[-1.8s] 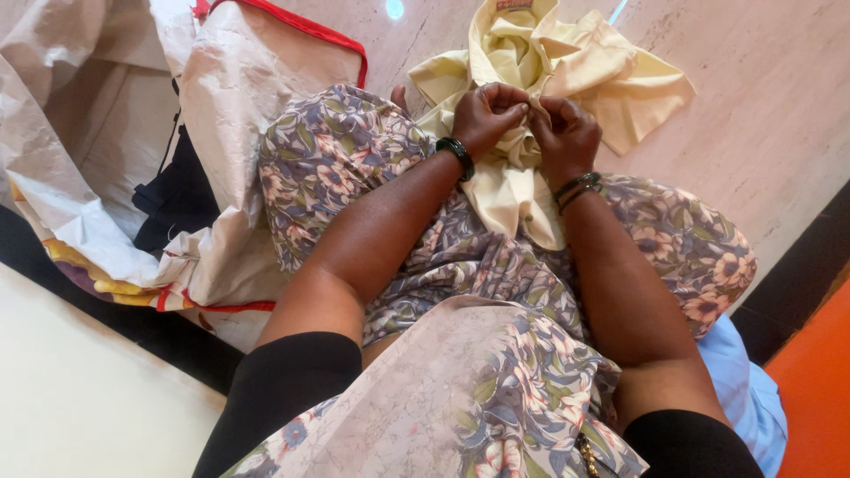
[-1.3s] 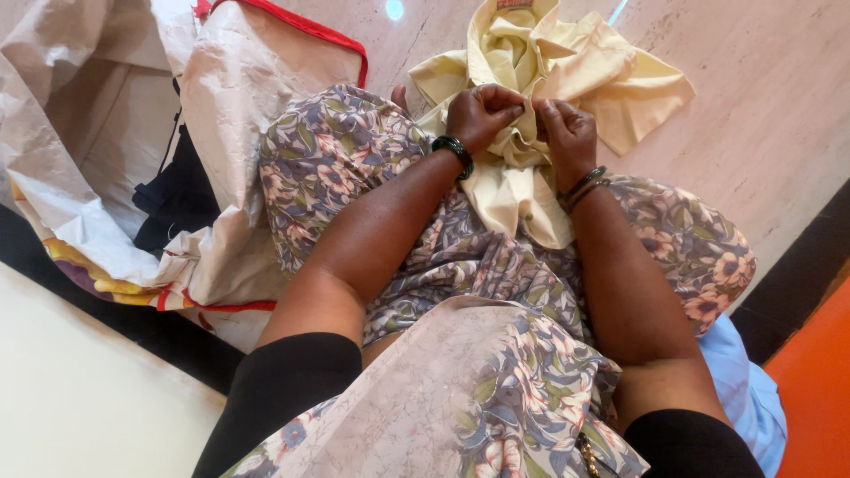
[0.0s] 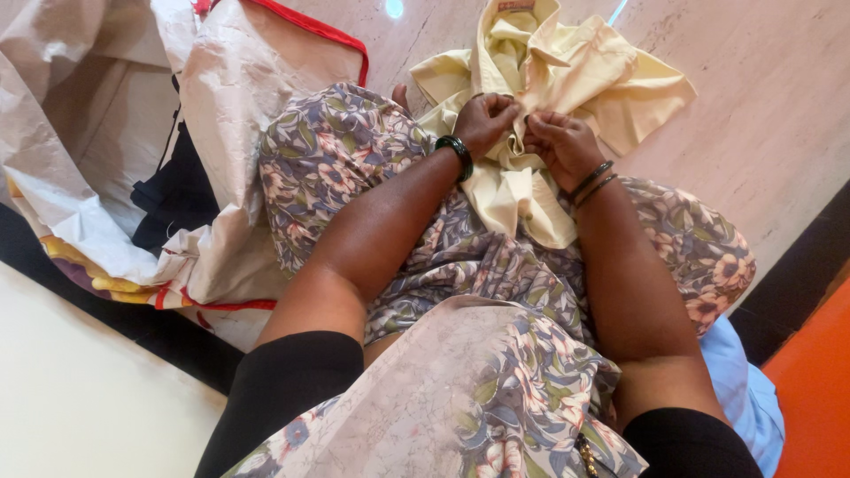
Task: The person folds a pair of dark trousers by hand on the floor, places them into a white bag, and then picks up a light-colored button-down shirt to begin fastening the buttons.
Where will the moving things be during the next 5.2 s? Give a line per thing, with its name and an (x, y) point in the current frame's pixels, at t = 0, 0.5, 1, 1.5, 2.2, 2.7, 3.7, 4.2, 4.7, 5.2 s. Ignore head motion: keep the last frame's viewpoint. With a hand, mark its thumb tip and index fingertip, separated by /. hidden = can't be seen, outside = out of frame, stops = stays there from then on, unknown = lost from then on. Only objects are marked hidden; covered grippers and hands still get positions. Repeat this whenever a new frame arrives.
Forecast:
left hand: (516, 107)/(512, 110) (509, 93)/(494, 88) (532, 112)/(514, 93) (512, 99)/(505, 80) (533, 97)/(522, 93) (525, 103)/(526, 93) (522, 110)/(521, 92) (526, 112)/(516, 94) (517, 111)/(513, 102) (510, 111)/(510, 105)
right hand: (535, 121)/(529, 120) (519, 128)/(527, 124) (541, 102)/(566, 104) (545, 102)/(549, 88) (535, 108)/(542, 103) (538, 101)/(545, 101) (536, 106)/(538, 104) (532, 113)/(540, 109) (535, 108)/(534, 110) (530, 112)/(522, 114)

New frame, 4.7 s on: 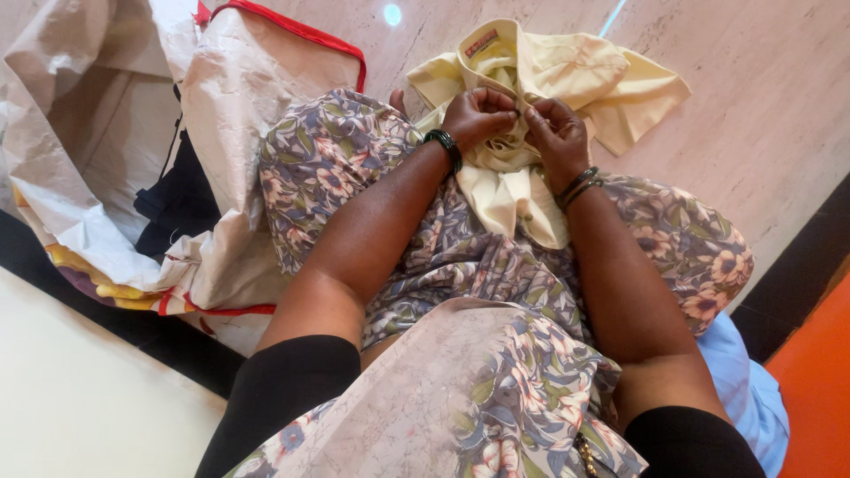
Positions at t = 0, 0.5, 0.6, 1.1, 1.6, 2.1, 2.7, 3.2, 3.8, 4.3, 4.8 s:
right hand: (529, 112)/(528, 114) (524, 116)/(517, 118) (528, 113)/(519, 116) (518, 128)/(522, 121) (512, 131)/(517, 126) (513, 129)/(519, 126) (520, 134)/(534, 122) (523, 122)/(522, 126) (516, 125)/(512, 130) (508, 131)/(517, 122) (511, 133)/(510, 126)

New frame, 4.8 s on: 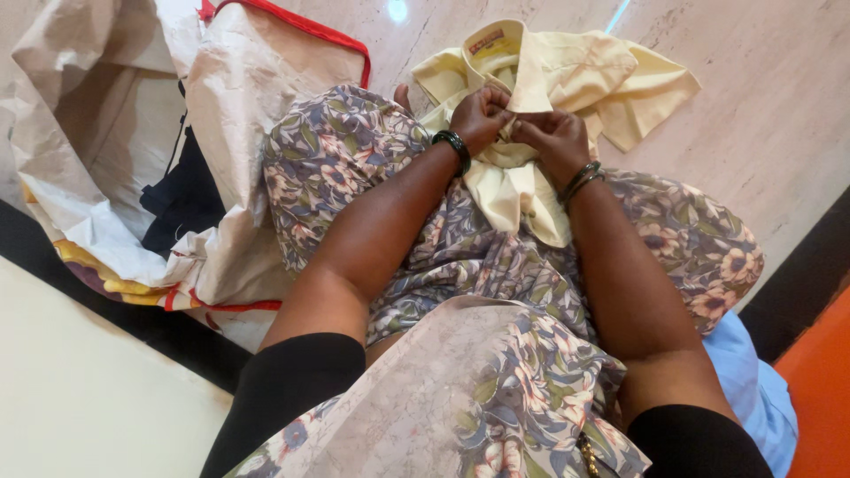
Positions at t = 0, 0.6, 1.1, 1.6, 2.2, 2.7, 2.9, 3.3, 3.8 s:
pale yellow button-down shirt: (545, 93) (541, 95) (536, 112) (550, 99) (543, 104) outside (593, 54) (593, 71) (595, 68)
left hand: (513, 114)/(509, 105) (507, 118)/(502, 106) (470, 86)/(471, 72) (468, 61)/(458, 29) (454, 31)/(454, 32) outside outside (488, 60)/(490, 36) (490, 88)/(498, 61)
right hand: (518, 128)/(517, 121) (516, 127)/(529, 108) (572, 111)/(574, 106) (628, 63)/(643, 30) (655, 47)/(663, 46) outside outside (713, 175)/(719, 157) (765, 191)/(771, 180)

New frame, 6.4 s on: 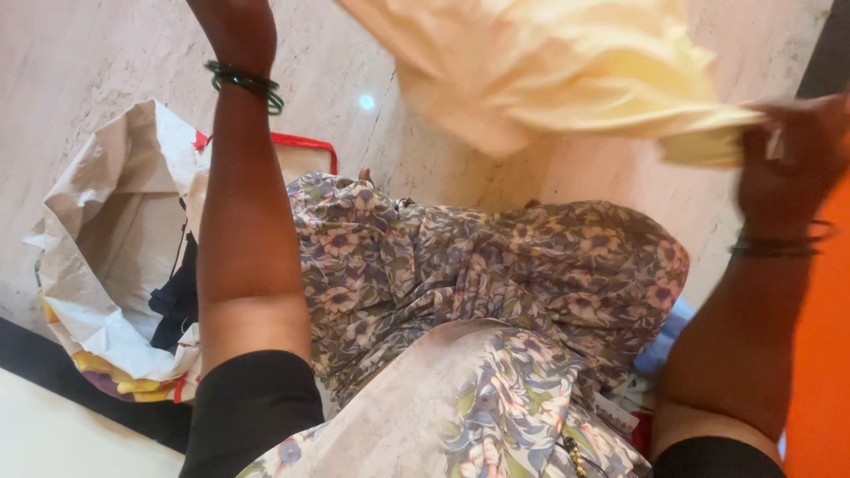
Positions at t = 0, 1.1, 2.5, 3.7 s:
pale yellow button-down shirt: (545, 66) (486, 78) (460, 46) (500, 84)
left hand: outside (398, 123)/(391, 96) (441, 165)/(436, 106) (368, 124)/(329, 92)
right hand: (725, 133)/(728, 132) (562, 158)/(588, 136) (603, 70)/(598, 43) (603, 164)/(612, 169)

